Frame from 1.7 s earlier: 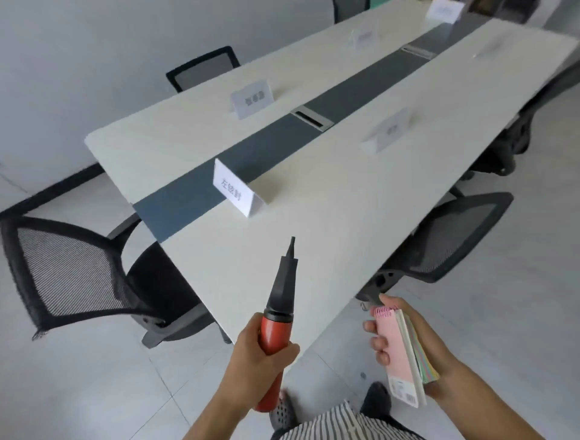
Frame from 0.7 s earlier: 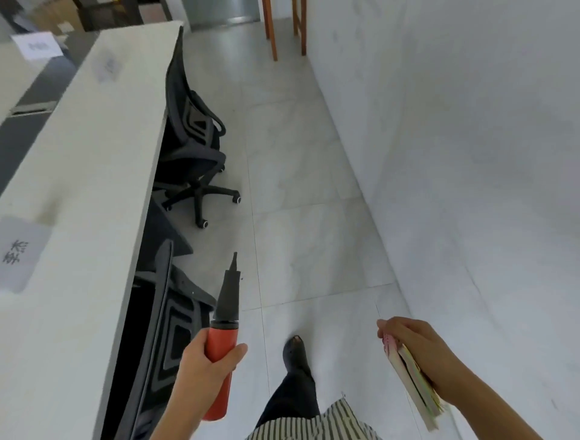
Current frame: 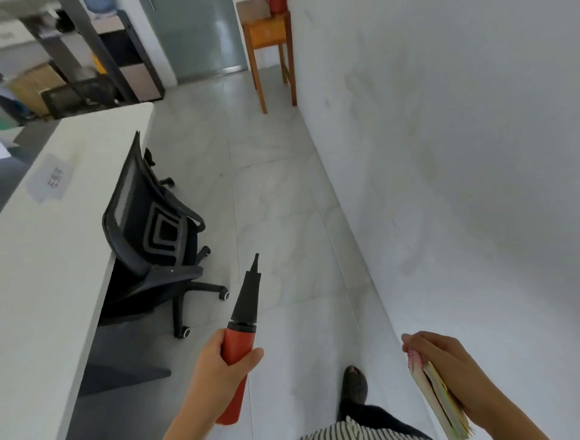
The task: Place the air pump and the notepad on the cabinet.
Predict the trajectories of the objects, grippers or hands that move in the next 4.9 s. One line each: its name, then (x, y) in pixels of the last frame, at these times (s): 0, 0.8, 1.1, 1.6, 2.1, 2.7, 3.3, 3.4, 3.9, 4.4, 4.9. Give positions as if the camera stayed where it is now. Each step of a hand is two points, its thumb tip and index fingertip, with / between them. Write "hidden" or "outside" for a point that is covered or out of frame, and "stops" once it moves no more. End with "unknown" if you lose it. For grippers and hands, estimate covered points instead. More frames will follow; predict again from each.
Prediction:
red and black air pump: (239, 337) (206, 117) (216, 80) (199, 55) (161, 27) (123, 17) (68, 22) (62, 19) (25, 18) outside outside
pink notepad with sticky notes: (439, 396) (295, 87) (285, 59) (248, 5) outside outside outside outside outside outside outside
left hand: (263, 350)/(247, 345) (219, 113)/(211, 114) (227, 76)/(220, 75) (210, 51)/(204, 53) (169, 24)/(164, 25) (131, 14)/(127, 16) (75, 19)/(71, 21) (68, 16)/(64, 18) (32, 16)/(28, 17) outside outside
right hand: (397, 338)/(414, 367) (290, 92)/(295, 103) (282, 70)/(287, 73) (244, 18)/(249, 19) (206, 6)/(210, 12) (158, 2)/(162, 2) (98, 3)/(103, 5) (94, 2)/(100, 6) (55, 4)/(62, 7) (15, 10)/(19, 8) (5, 4)/(14, 10)

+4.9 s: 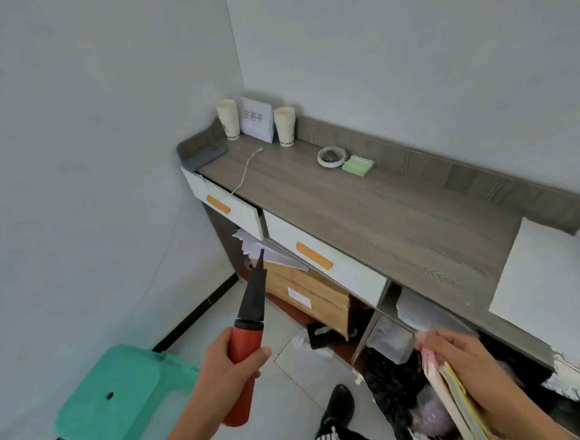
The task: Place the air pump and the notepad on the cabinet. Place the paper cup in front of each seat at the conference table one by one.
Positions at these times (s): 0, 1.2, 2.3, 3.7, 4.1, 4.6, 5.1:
red and black air pump: (246, 337) (391, 139) (391, 144) stops
pink notepad with sticky notes: (455, 399) (385, 219) (355, 157) (349, 160) stops
stack of paper cups: (285, 126) (285, 126) (285, 126) (287, 124) (282, 133) (272, 167) (258, 250)
left hand: (273, 352)/(257, 340) (391, 150)/(391, 138) (325, 168)/(328, 161) (253, 158)/(254, 155) (251, 159)/(253, 156) (245, 171)/(272, 142) (223, 242)/(269, 221)
right hand: (414, 335)/(424, 363) (396, 204)/(388, 209) (365, 158)/(369, 147) (274, 122)/(291, 103) (266, 124)/(283, 110) (250, 140)/(289, 142) (264, 236)/(263, 230)

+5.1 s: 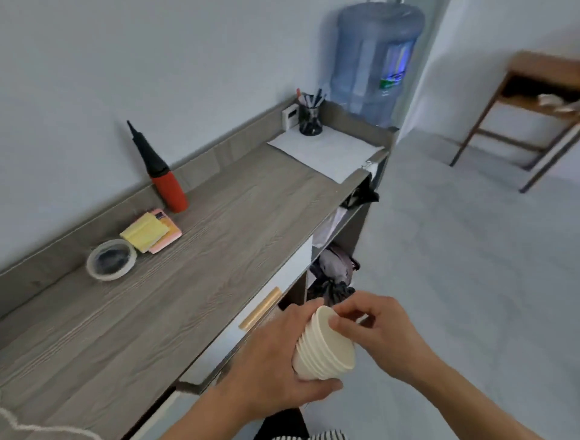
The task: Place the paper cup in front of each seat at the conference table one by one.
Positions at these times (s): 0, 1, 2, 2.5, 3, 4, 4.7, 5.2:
stack of paper cups: (323, 345) outside outside outside outside outside outside hidden
left hand: (346, 386)/(329, 300) outside outside outside outside outside outside unknown
right hand: (328, 321)/(324, 317) outside outside unknown

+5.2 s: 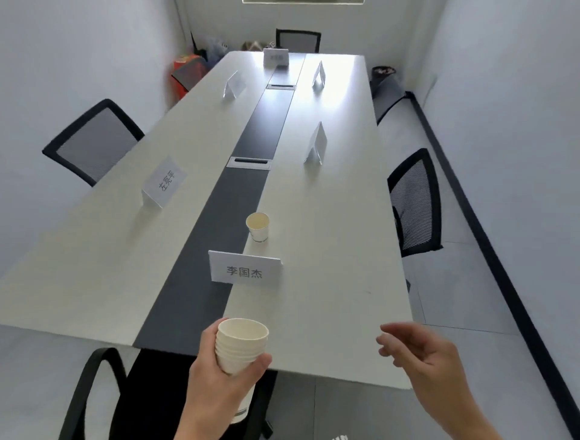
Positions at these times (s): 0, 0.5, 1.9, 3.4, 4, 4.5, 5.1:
stack of paper cups: (241, 358) (513, 346) (571, 149) (442, 71) (406, 81) (392, 99) (385, 100)
white paper cup: hidden hidden outside (444, 54) (372, 69) (300, 112) (300, 123)
left hand: (274, 364)/(239, 323) (548, 387)/(510, 320) outside/(571, 144) (439, 73)/(432, 65) (406, 74)/(390, 84) (388, 95)/(383, 105) (379, 97)/(378, 105)
right hand: (381, 341)/(379, 336) outside outside (445, 49)/(433, 53) (372, 69)/(365, 68) (305, 114)/(295, 110) (311, 121)/(297, 114)

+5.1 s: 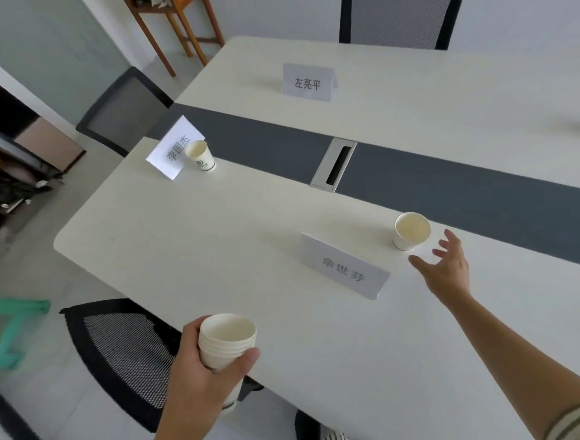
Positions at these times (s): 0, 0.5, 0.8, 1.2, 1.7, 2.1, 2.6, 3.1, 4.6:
stack of paper cups: (227, 351) (225, 437) outside hidden hidden hidden hidden hidden hidden
left hand: (265, 356)/(225, 322) outside/(243, 401) outside unknown
right hand: (409, 258)/(444, 232) outside outside unknown

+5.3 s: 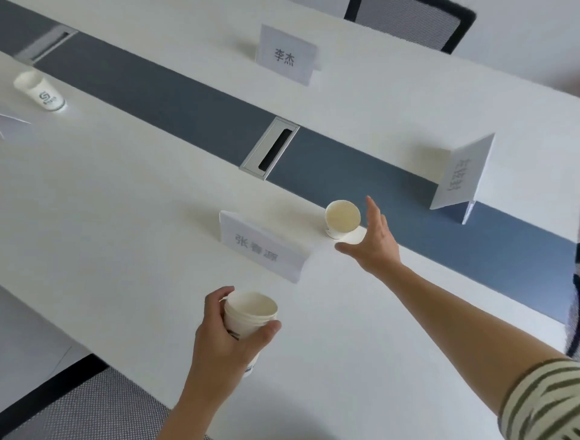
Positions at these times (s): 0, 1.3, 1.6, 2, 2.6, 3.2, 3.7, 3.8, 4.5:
stack of paper cups: (249, 322) outside outside outside outside outside outside outside outside
left hand: (276, 332)/(242, 290) outside outside outside outside outside outside outside outside
right hand: (336, 245)/(368, 198) outside unknown

